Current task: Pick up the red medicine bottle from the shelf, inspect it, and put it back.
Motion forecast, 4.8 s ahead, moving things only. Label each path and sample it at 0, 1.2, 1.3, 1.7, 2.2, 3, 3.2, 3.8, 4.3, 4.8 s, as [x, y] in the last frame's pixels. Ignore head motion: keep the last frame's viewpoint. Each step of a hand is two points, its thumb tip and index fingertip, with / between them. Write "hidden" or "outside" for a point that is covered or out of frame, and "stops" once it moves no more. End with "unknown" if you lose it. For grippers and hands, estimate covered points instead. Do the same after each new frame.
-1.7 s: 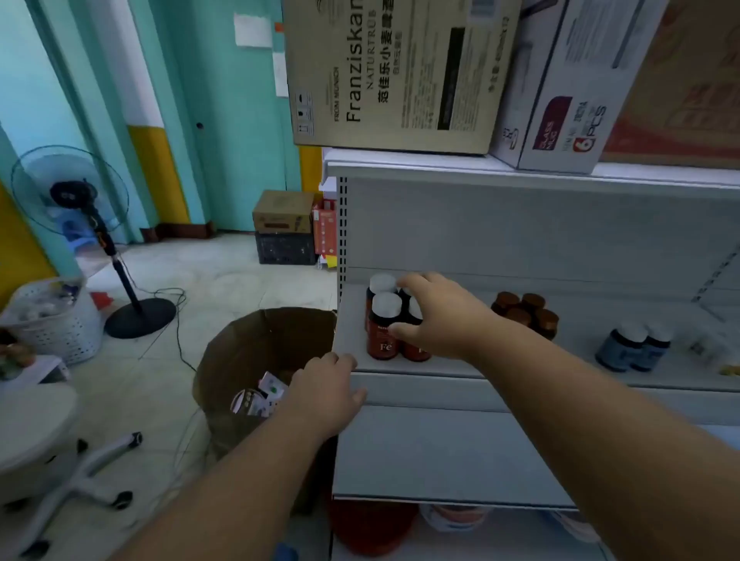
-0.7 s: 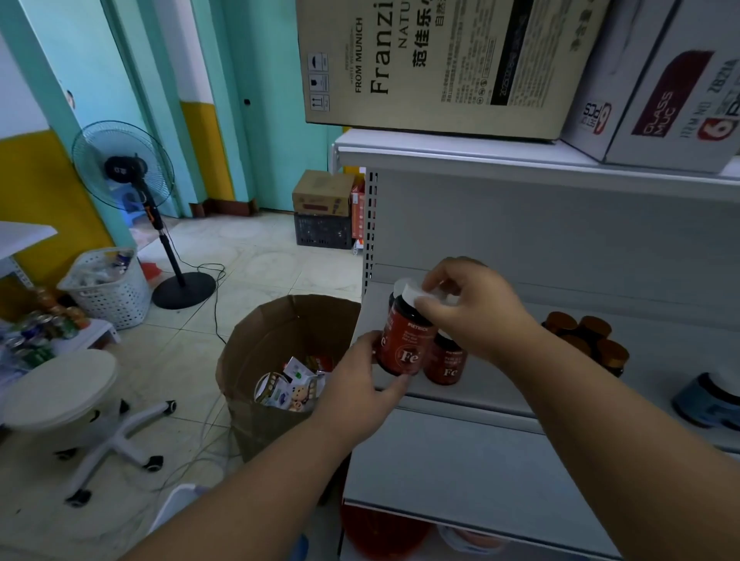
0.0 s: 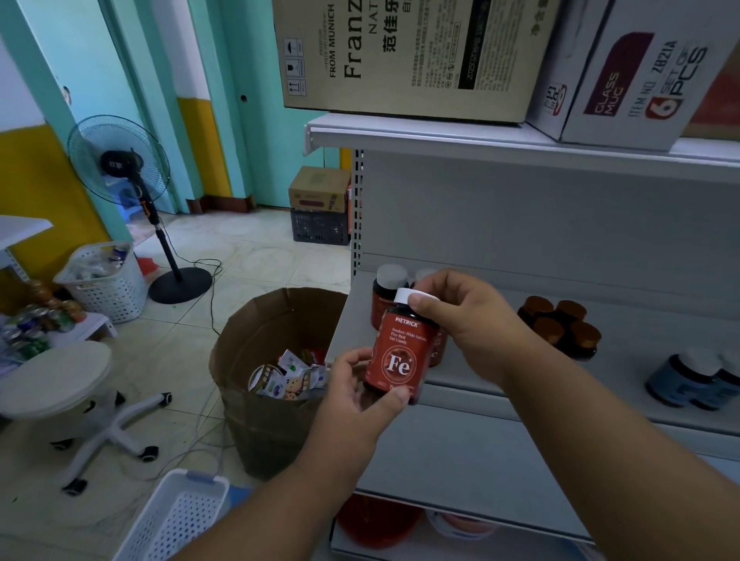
red Fe bottle with white cap: [401, 346] [412, 343] [414, 341] [421, 342] [400, 342] [385, 323] stops
red Fe bottle with white cap: [437, 344] [437, 344] [437, 344] [437, 344] [437, 344] [437, 344] [437, 344] [429, 335] [426, 324] [400, 329]
left hand: [410, 392]/[378, 351] [375, 361]/[400, 363] [402, 367]/[395, 350] [398, 364]/[400, 353] [389, 372]/[385, 342] [378, 385]/[361, 327] [381, 387]/[361, 329] [380, 392]/[363, 332] [386, 364]/[374, 314] [382, 360]/[377, 334]
right hand: [410, 298]/[415, 299] [419, 289]/[418, 290] [417, 286]/[424, 288] [429, 287]/[426, 288] [406, 301]/[410, 288] [378, 301]/[383, 284] [380, 304]/[385, 285] [417, 312]/[423, 291] [423, 291]/[423, 274] [410, 281]/[403, 276]

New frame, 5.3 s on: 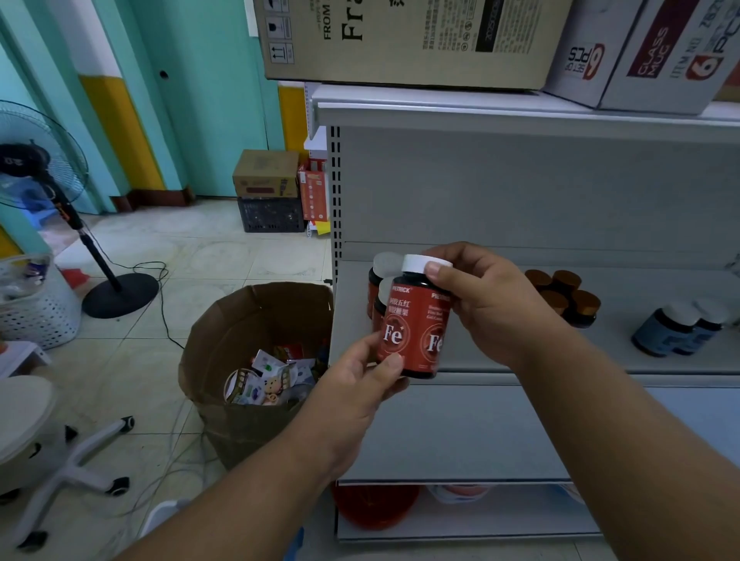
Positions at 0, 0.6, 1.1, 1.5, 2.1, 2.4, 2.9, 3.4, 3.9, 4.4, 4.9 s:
red Fe bottle with white cap: [416, 317] [445, 334] [454, 353] [457, 352] [465, 357] [468, 355] [454, 324] [435, 318] [439, 328] stops
red Fe bottle with white cap: [382, 278] [382, 278] [382, 278] [382, 278] [382, 278] [382, 278] [382, 278] [382, 278] [382, 278] [381, 280] [378, 251]
left hand: [411, 358]/[399, 336] [451, 380]/[431, 351] [447, 386]/[455, 376] [453, 380]/[456, 376] [448, 384]/[456, 374] [472, 386]/[459, 366] [403, 376]/[381, 343] [399, 387]/[367, 331] [401, 390]/[368, 330] [400, 397]/[367, 332] [392, 365]/[357, 314]
right hand: [427, 270]/[422, 268] [462, 282]/[465, 285] [482, 303]/[476, 305] [490, 306]/[486, 306] [497, 306]/[493, 307] [498, 309]/[492, 304] [462, 309]/[460, 289] [438, 304]/[434, 284] [400, 270]/[399, 251] [388, 271]/[380, 255] [403, 237]/[401, 211]

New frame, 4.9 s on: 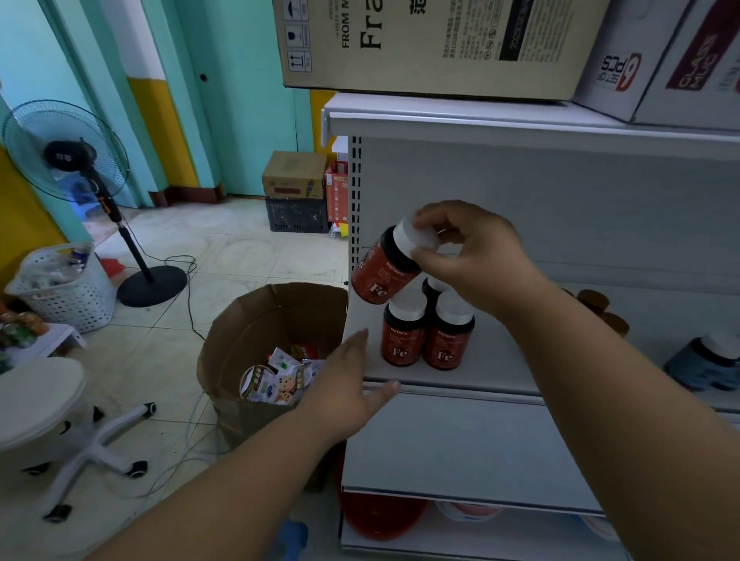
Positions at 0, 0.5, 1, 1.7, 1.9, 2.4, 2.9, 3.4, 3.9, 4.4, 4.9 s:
red Fe bottle with white cap: [391, 261] [412, 364] [414, 359] [406, 362] [413, 365] [410, 363] [403, 359] [409, 362] [416, 361] [396, 288] [399, 245]
left hand: [400, 378]/[368, 323] [424, 433]/[385, 369] [434, 435]/[387, 370] [389, 404]/[395, 381] [402, 415]/[390, 375] [378, 392]/[402, 378] [370, 387]/[399, 379] [398, 403]/[401, 376] [409, 407]/[403, 368] [389, 325]/[374, 287] [409, 375]/[381, 327]
right hand: [416, 249]/[416, 222] [434, 322]/[428, 310] [432, 304]/[427, 304] [423, 311]/[420, 309] [420, 309]/[421, 309] [430, 312]/[423, 311] [430, 315]/[425, 307] [428, 318]/[425, 302] [429, 317]/[432, 303] [403, 258]/[412, 235] [407, 227]/[412, 203]

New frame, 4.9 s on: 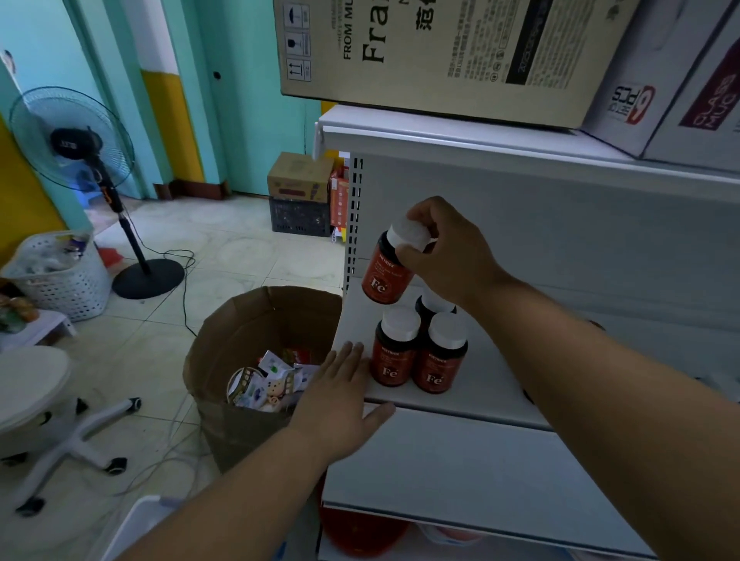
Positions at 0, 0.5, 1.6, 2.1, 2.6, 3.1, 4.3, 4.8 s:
red Fe bottle with white cap: [393, 263] [388, 304] [394, 301] stops
red Fe bottle with white cap: [434, 305] [434, 305] [465, 285] [460, 396] [438, 394] [464, 401] [411, 393] [409, 396]
left hand: [395, 397]/[371, 344] [396, 420]/[366, 348] [394, 427]/[365, 350] [433, 475]/[417, 390] [447, 479]/[400, 408] [429, 452]/[439, 420] [373, 401]/[421, 419] [369, 390]/[436, 439]
right hand: [402, 245]/[409, 220] [396, 297]/[393, 281] [477, 296]/[485, 258] [506, 348]/[495, 326] [475, 340]/[463, 329] [482, 334]/[471, 326] [435, 350]/[441, 335] [431, 365]/[438, 324]

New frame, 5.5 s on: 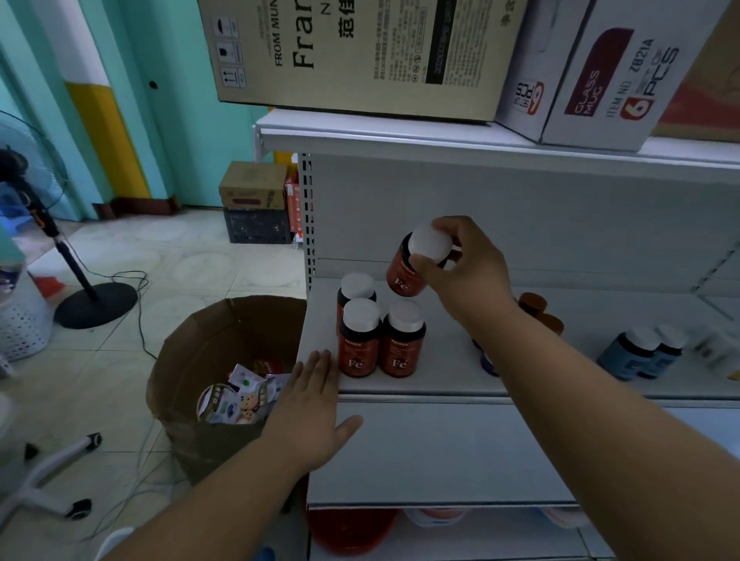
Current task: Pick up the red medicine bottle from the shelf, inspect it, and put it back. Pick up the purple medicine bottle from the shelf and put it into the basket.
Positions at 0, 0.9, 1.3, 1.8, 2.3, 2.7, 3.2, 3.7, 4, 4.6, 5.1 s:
red Fe bottle with white cap: [416, 261] [396, 297] stops
purple bottle with orange cap: [516, 338] [516, 338] [516, 338] [516, 338] [528, 346] [550, 343] [589, 350] [613, 362] [617, 364] [614, 357] [608, 365]
left hand: [365, 407]/[336, 347] [365, 420]/[336, 352] [400, 440]/[370, 378] [518, 399]/[488, 352] [522, 411]/[467, 353] [533, 379]/[513, 348] [604, 391]/[551, 370] [619, 383]/[579, 375] [611, 385]/[576, 372] [586, 382]/[608, 392] [559, 381]/[588, 381]
right hand: [415, 255]/[432, 224] [408, 288]/[416, 268] [502, 342]/[508, 324] [520, 340]/[524, 324] [524, 334]/[516, 309] [554, 315]/[554, 299] [584, 311]/[555, 301] [606, 318]/[564, 308] [604, 320]/[572, 301] [600, 325]/[563, 308] [600, 338]/[571, 314]

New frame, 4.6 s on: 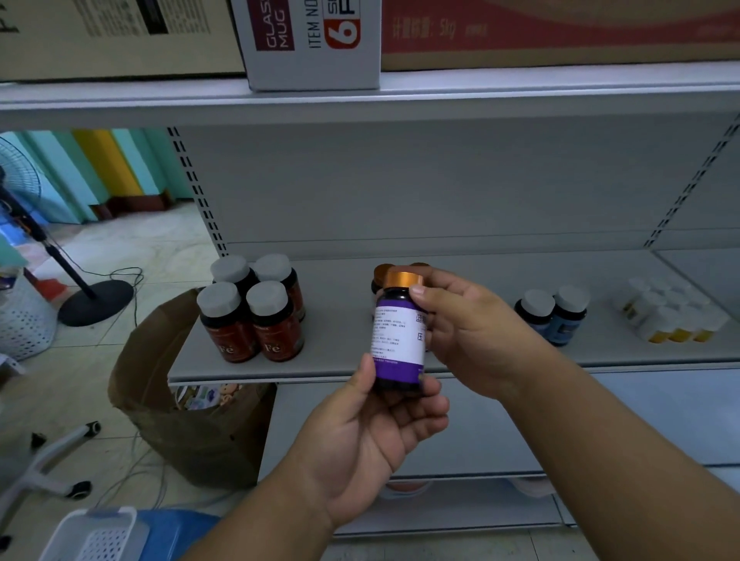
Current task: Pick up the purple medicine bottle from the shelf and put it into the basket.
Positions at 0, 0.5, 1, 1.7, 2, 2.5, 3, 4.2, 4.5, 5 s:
purple bottle with orange cap: [399, 330] [401, 338] [392, 322] stops
purple bottle with orange cap: [416, 322] [416, 322] [416, 322] [416, 322] [419, 320] [429, 321] [416, 335] [432, 335] [439, 345] [463, 357]
left hand: [377, 359]/[428, 367] [376, 358]/[421, 356] [397, 350]/[388, 318] [400, 382]/[365, 328] [402, 385]/[366, 328] [403, 380]/[362, 327] [429, 396]/[394, 350] [404, 363]/[436, 351] [402, 352]/[460, 370] [431, 368]/[473, 373]
right hand: [406, 295]/[390, 278] [401, 309]/[398, 284] [392, 322]/[390, 280] [381, 312]/[383, 281] [409, 313]/[414, 282] [434, 306]/[436, 288] [439, 293]/[419, 286] [442, 299]/[431, 277] [461, 304]/[455, 291] [470, 315]/[478, 302]

